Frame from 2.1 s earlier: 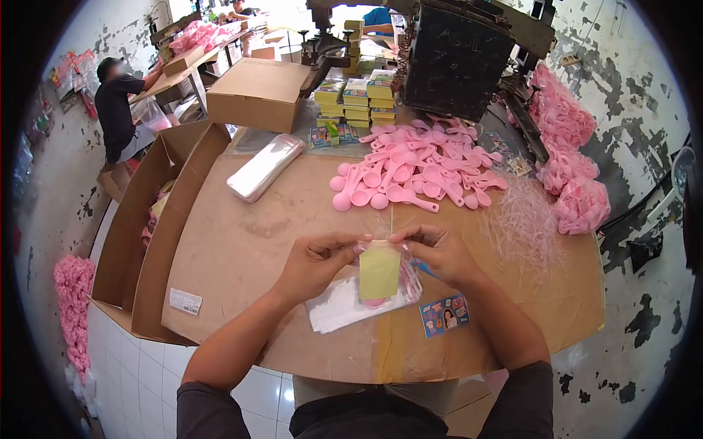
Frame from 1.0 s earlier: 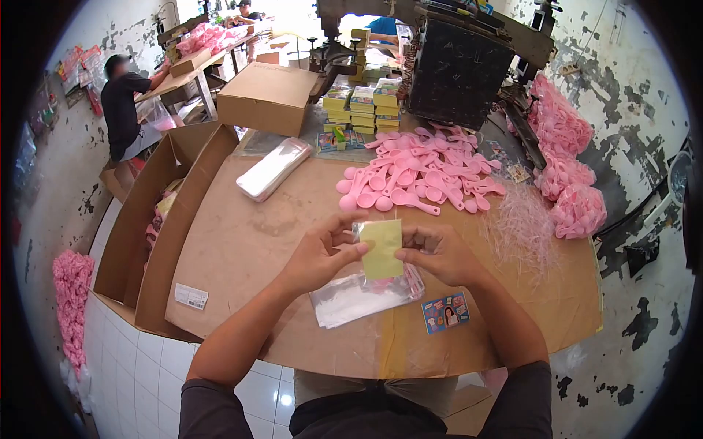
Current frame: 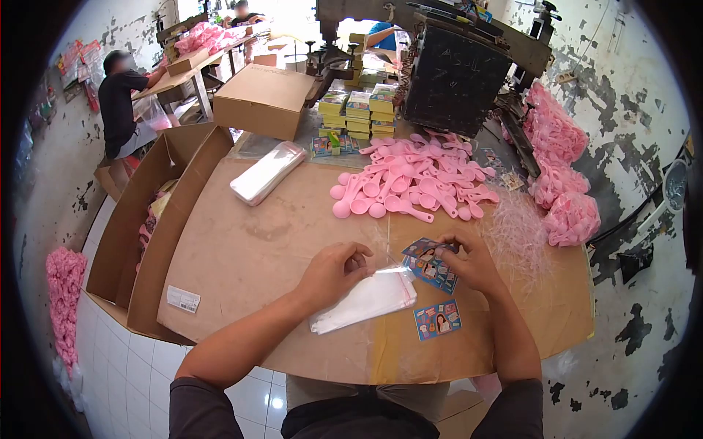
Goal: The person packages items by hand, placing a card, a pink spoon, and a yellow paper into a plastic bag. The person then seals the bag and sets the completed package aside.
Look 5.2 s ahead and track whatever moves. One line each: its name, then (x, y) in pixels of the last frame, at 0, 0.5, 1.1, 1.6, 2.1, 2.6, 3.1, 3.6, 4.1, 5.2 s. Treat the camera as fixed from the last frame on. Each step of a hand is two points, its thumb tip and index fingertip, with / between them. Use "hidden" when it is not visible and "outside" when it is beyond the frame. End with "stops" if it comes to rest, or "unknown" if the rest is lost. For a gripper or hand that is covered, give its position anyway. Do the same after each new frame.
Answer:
blue picture card with yellow back: (431, 258) (402, 284) (414, 260) (415, 260) (415, 268) (416, 261) (418, 261) (389, 277) (365, 283) (367, 288)
clear plastic bag: (365, 299) (356, 284) (360, 295) (361, 297) (363, 299) (363, 299) (363, 301) (365, 305) (355, 297) (358, 301)
pile of pink plastic spoons: (415, 178) (415, 178) (415, 178) (415, 178) (415, 178) (415, 178) (415, 178) (415, 178) (417, 178) (398, 184)
left hand: (371, 273)/(367, 265) (354, 246)/(352, 241) (376, 272)/(377, 257) (377, 271)/(377, 270) (379, 274)/(378, 272) (377, 271)/(377, 269) (378, 272)/(378, 271) (382, 277)/(383, 271) (372, 264)/(374, 260) (375, 269)/(378, 264)
right hand: (438, 255)/(437, 245) (411, 284)/(403, 270) (422, 260)/(420, 242) (424, 259)/(421, 242) (421, 270)/(415, 251) (424, 263)/(423, 243) (426, 261)/(424, 241) (412, 269)/(409, 247) (442, 201)/(446, 178) (440, 214)/(433, 200)

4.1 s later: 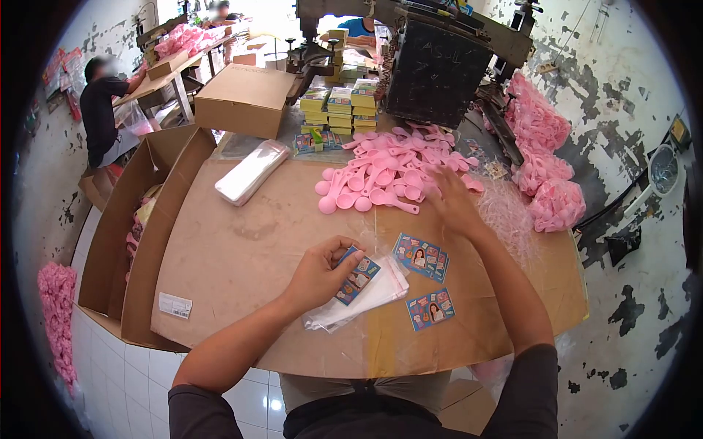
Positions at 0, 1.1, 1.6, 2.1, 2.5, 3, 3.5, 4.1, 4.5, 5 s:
blue picture card with yellow back: (356, 277) (358, 282) (356, 282) (356, 283) (355, 281) (352, 271) (352, 278) (354, 288) (362, 290) (362, 299)
pile of pink plastic spoons: (401, 170) (382, 177) (375, 176) stops
pink plastic spoon: hidden hidden hidden hidden hidden (398, 233) (387, 236) (348, 285) (358, 289) hidden
left hand: (361, 257)/(363, 254) (365, 262)/(367, 257) (365, 263)/(367, 259) (365, 262)/(367, 258) (364, 260)/(366, 256) (353, 245)/(357, 239) (355, 251)/(361, 242) (359, 252)/(370, 249) (367, 271)/(374, 248) (375, 279)/(376, 248)
right hand: (427, 192)/(430, 169) (426, 205)/(418, 192) (507, 167)/(507, 167) (527, 154)/(523, 158) (533, 161)/(532, 159) (422, 217)/(415, 216) (405, 222)/(402, 218) (389, 232)/(357, 206) (391, 267)/(380, 262) (383, 258)/(380, 246)

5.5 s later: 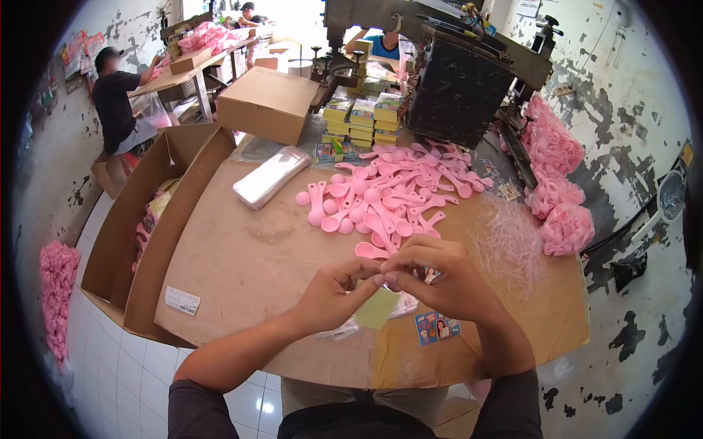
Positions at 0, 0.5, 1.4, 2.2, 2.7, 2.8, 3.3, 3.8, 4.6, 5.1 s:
blue picture card with yellow back: (377, 307) (372, 310) (364, 304) (368, 314) (372, 300) (373, 299) (371, 289) (382, 287) stops
clear plastic bag: (371, 305) (370, 308) (364, 300) (368, 311) (371, 301) (372, 300) (371, 292) (381, 289) stops
left hand: (380, 281)/(387, 274) (381, 274)/(391, 257) (374, 264)/(380, 251) (381, 278)/(390, 256) (373, 263)/(377, 243) (373, 262)/(379, 246) (365, 252)/(371, 244) (370, 262)/(373, 253) stops
right hand: (392, 279)/(391, 268) (402, 252)/(400, 239) (494, 225)/(491, 224) (419, 246)/(424, 239) (530, 230)/(534, 211) (492, 233)/(495, 214) (388, 277)/(380, 255) (398, 266)/(389, 255) (405, 260)/(397, 254) (404, 264)/(397, 259)

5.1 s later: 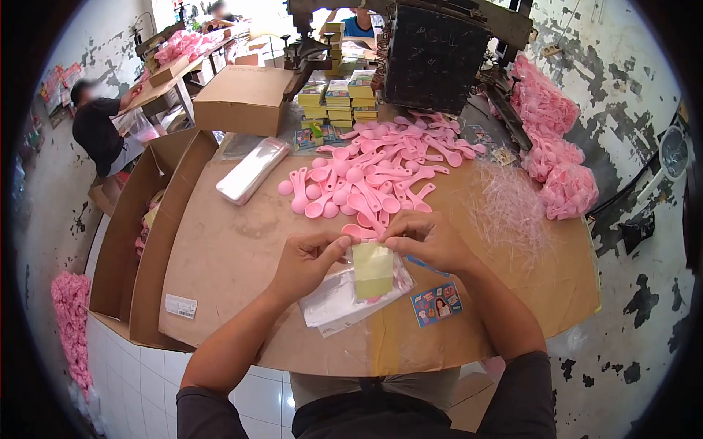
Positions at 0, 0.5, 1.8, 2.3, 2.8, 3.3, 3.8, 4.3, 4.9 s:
blue picture card with yellow back: (422, 263) (422, 263) (424, 251) (426, 243) (399, 270) (390, 278) (390, 276) (388, 270) (393, 236)
clear plastic bag: (354, 299) (354, 299) (354, 299) (354, 299) (352, 292) (350, 290) (348, 289) (332, 275) (333, 283)
left hand: (347, 247)/(354, 239) (352, 244)/(355, 236) (328, 231)/(321, 217) (356, 268)/(354, 258) (358, 269)/(355, 258) (352, 257)/(348, 254) (350, 254)/(348, 249) (330, 238)/(329, 233) (350, 249)/(350, 230)
right hand: (388, 243)/(381, 239) (388, 243)/(380, 230) (430, 252)/(430, 230) (437, 236)/(436, 223) (410, 263)/(400, 251) (398, 275)/(387, 265) (397, 272)/(386, 265) (395, 270)/(388, 257) (400, 236)/(399, 213)

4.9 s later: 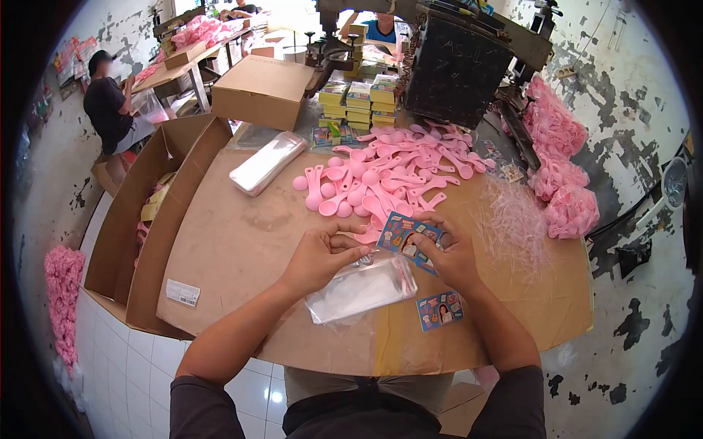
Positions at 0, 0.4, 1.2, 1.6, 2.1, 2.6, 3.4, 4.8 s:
blue picture card with yellow back: (410, 240) (398, 256) (382, 260) (359, 275) (344, 251) (340, 246) (356, 269) (372, 287)
clear plastic bag: (354, 281) (361, 287) (363, 291) (357, 288) (339, 262) (335, 262) (348, 284) (368, 288)
pink plastic spoon: (371, 235) (371, 235) (371, 235) (371, 235) (371, 235) (380, 228) (391, 234) (363, 304)
left hand: (365, 249)/(365, 231) (369, 257)/(371, 239) (375, 264)/(377, 243) (363, 255)/(368, 237) (344, 222)/(348, 211) (340, 217)/(344, 214) (363, 247)/(368, 239) (374, 259)/(385, 240)
right hand: (414, 241)/(414, 219) (404, 254)/(399, 237) (397, 250)/(395, 229) (389, 270)/(391, 254) (385, 312)/(383, 304) (389, 232)/(392, 220) (408, 232)/(396, 210) (396, 241)/(391, 224)

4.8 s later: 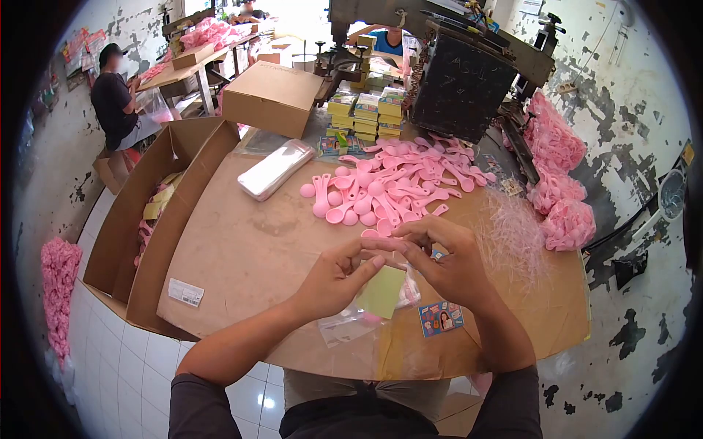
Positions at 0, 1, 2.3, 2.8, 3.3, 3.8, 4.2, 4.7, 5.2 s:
blue picture card with yellow back: (380, 291) (378, 298) (383, 264) (386, 267) (387, 265) (386, 268) (385, 269) (383, 265) (363, 220)
clear plastic bag: (376, 292) (374, 299) (383, 263) (386, 269) (386, 268) (386, 271) (385, 273) (383, 268) (364, 228)
pink plastic spoon: (375, 305) hidden (382, 279) (386, 281) (384, 279) (385, 282) (385, 286) (381, 281) (367, 246)
left hand: (382, 265)/(393, 247) (387, 270)/(386, 243) (370, 237)/(377, 231) (370, 246)/(374, 239) (366, 248)/(371, 237) (367, 249)/(373, 241) (370, 246)/(373, 240) (366, 240)/(370, 232) (345, 228)/(349, 224)
right hand: (405, 248)/(401, 231) (398, 256)/(395, 242) (395, 250)/(390, 235) (404, 247)/(398, 242) (407, 247)/(402, 241) (409, 249)/(402, 243) (407, 251)/(401, 243) (398, 260)/(392, 244) (412, 246)/(406, 230)

